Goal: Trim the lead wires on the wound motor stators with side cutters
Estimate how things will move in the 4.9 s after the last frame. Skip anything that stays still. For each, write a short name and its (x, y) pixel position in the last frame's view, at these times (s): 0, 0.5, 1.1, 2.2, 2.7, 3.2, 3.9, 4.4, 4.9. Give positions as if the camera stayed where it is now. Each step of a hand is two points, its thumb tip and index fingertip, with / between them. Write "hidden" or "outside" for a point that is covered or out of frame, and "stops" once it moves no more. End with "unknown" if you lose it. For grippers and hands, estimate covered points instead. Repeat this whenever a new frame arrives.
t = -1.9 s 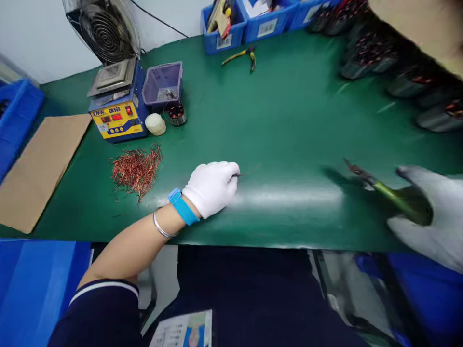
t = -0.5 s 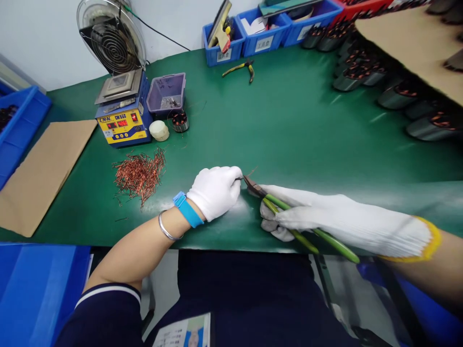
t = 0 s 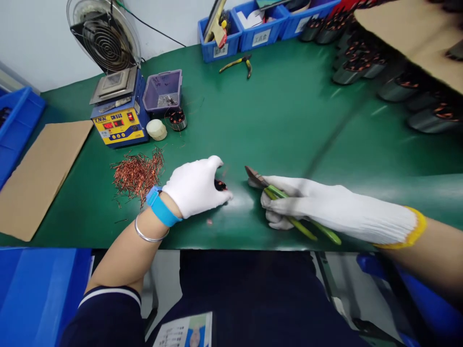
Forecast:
green-handled side cutters: (275, 194) (296, 190) (272, 206) (265, 196) (262, 195) (285, 183) (322, 164) stops
copper-wound motor stator: (219, 185) (227, 183) (224, 177) (224, 178) (219, 185) (213, 185) (349, 84) outside hidden
left hand: (224, 189)/(217, 168) (235, 199)/(227, 182) (231, 186)/(226, 181) (228, 186)/(226, 181) (230, 198)/(222, 175) (222, 192)/(214, 160) (218, 151)/(206, 146) (219, 159)/(214, 149) (204, 135)/(190, 118)
right hand: (264, 209)/(257, 195) (293, 199)/(269, 181) (266, 220)/(244, 205) (254, 206)/(244, 197) (243, 209)/(245, 205) unknown

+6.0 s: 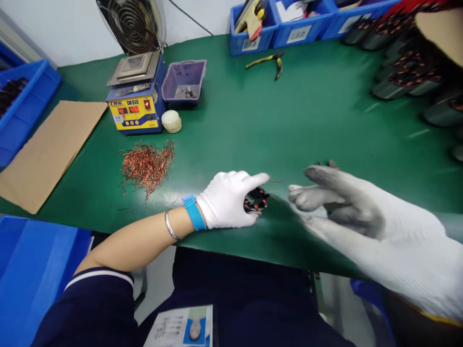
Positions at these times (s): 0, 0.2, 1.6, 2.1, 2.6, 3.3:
left hand: (255, 215)/(266, 174) (244, 221)/(269, 170) (244, 212)/(257, 158) (251, 210)/(250, 156) (255, 213)/(250, 158) (272, 208)/(267, 192)
right hand: (300, 214)/(300, 175) (278, 213)/(282, 177) (268, 212)/(276, 197) (261, 192)/(264, 167) (270, 202)/(272, 170) (291, 210)/(301, 174)

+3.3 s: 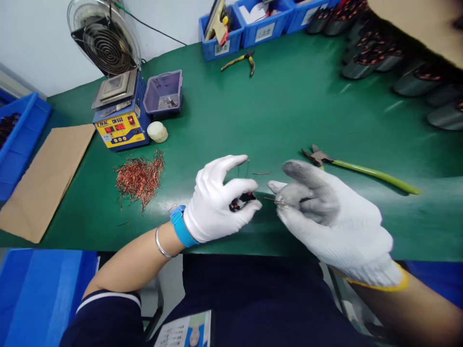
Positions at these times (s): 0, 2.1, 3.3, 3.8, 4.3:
copper-wound motor stator: (243, 200) (234, 200) (240, 202) (235, 194) (228, 192)
left hand: (259, 202)/(252, 188) (224, 218)/(235, 155) (232, 198)/(244, 183) (240, 201)/(248, 158) (234, 197)/(232, 186)
right hand: (276, 201)/(280, 166) (268, 230)/(270, 203) (252, 199)/(253, 213) (239, 189)/(250, 204) unknown

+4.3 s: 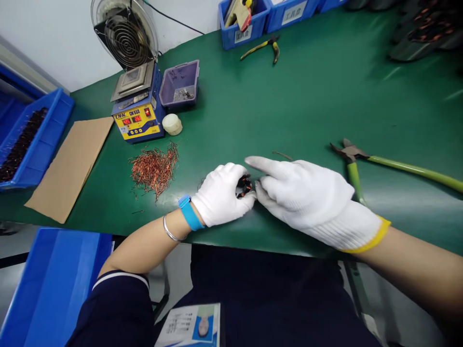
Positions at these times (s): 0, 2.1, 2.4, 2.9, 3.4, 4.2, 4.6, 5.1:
copper-wound motor stator: (244, 186) (253, 198) (252, 198) (247, 200) (268, 189) (285, 206) (280, 230) (286, 210)
left hand: (250, 191)/(248, 180) (258, 206)/(258, 195) (259, 206)/(255, 191) (263, 232)/(255, 169) (275, 237)/(276, 178) (291, 274)/(296, 203) (267, 191)/(263, 201) (281, 291)/(240, 266)

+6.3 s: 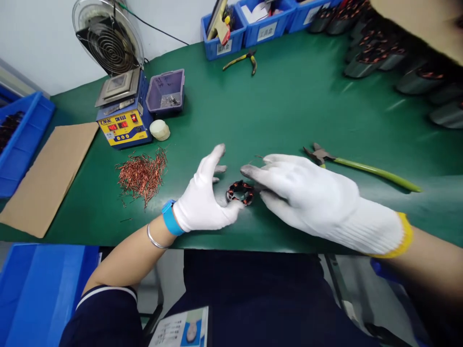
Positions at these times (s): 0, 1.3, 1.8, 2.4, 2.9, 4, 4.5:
copper-wound motor stator: (240, 194) (242, 203) (240, 201) (240, 202) (248, 195) (256, 200) (253, 210)
left hand: (249, 207)/(228, 145) (238, 215)/(246, 156) (237, 213)/(244, 156) (239, 213)/(246, 159) (256, 211)/(259, 190) (264, 242)/(259, 201) (256, 196)/(265, 214)
right hand: (262, 188)/(239, 172) (250, 179)/(239, 156) (291, 192)/(295, 169) unknown

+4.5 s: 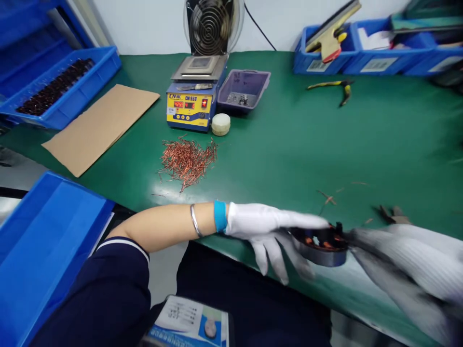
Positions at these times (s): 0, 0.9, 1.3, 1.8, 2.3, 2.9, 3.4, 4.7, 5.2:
copper-wound motor stator: (320, 244) (297, 235) (302, 221) (286, 228) (286, 231) (285, 231) (310, 240) (316, 247) (311, 234)
left hand: (347, 233)/(325, 253) (317, 263)/(299, 239) (300, 231)/(298, 220) (284, 245)/(284, 232) (282, 246)/(282, 235) (282, 246)/(283, 235) (338, 252)/(305, 240) (334, 205)/(302, 224) (313, 200)/(306, 207)

